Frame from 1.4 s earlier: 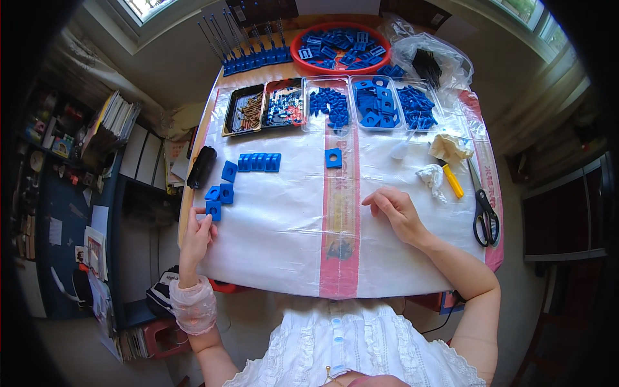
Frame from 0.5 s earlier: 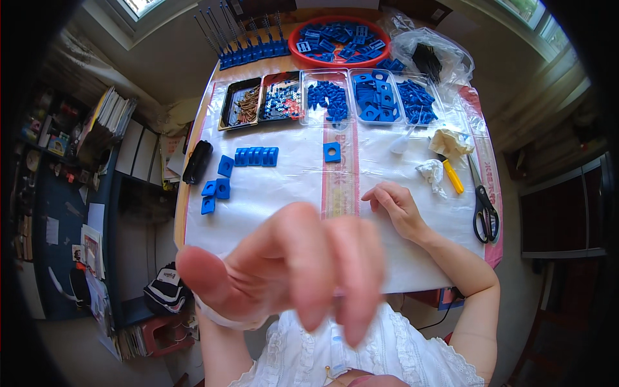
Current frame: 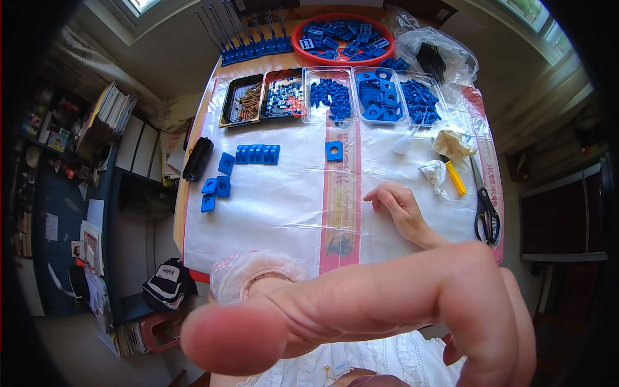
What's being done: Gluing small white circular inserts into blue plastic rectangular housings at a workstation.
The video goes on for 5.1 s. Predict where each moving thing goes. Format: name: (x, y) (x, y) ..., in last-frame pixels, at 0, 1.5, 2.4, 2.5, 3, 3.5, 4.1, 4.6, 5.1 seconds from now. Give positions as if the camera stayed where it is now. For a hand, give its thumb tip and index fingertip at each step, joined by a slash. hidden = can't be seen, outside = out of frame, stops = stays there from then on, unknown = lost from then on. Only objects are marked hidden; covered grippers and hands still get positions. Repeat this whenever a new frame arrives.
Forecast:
blue plate with round hole: (334, 151) (334, 151) (334, 151) (334, 151) (334, 151) (372, 190) (379, 188) (369, 172) (537, 239)
blue ribbed rectangular housing: (243, 154) (242, 153) (259, 163) stops
blue ribbed rectangular housing: (256, 153) (258, 151) (278, 158) stops
blue ribbed rectangular housing: (272, 154) (272, 154) (298, 166) stops
left hand: (211, 319)/outside (283, 163)/(270, 142) (297, 176)/(297, 152) (315, 170)/(315, 144) (329, 162)/(329, 139) (366, 202)/(369, 177) (370, 182)/(386, 186) (355, 167)/(372, 172) (535, 231)/(533, 244)

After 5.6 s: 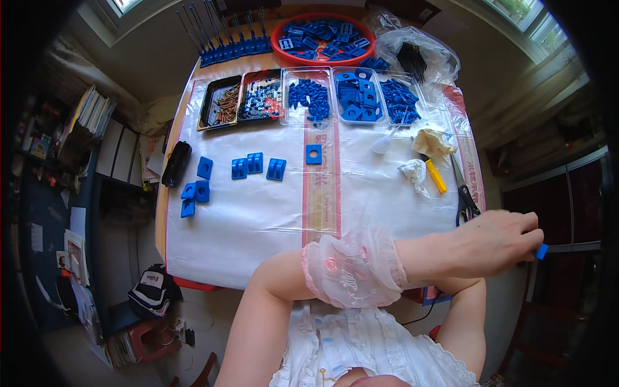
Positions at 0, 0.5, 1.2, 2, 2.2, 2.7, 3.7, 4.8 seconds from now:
blue plate with round hole: (542, 252) (370, 203) (354, 182) (345, 181) stops
white glue bottle with long nozzle: (382, 145) (382, 145) (382, 145) (419, 160) (423, 153) (420, 163) (413, 167) (413, 167)
left hand: (525, 258)/(530, 244) (356, 197)/(371, 205) (344, 179)/(361, 179) (333, 178)/(347, 180) (331, 178)/(345, 181) (332, 177)/(346, 182) stops
right hand: (343, 285)/(329, 276) (349, 214)/(343, 210) (395, 157)/(403, 138) (418, 162)/(417, 155) (433, 151)/(423, 152) (428, 156)/(425, 163) (419, 161)/(421, 169) (417, 161)/(420, 168)

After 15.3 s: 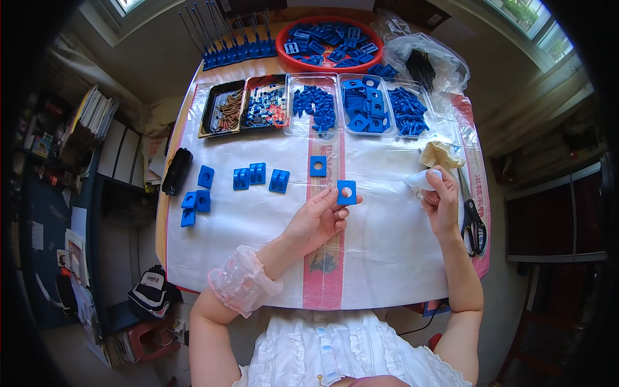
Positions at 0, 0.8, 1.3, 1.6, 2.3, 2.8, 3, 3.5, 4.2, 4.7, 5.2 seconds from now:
blue plate with round hole: (347, 193) (347, 193) (346, 193) (347, 193) (340, 186) (337, 182) (337, 182) (337, 183) hidden hidden (338, 183)

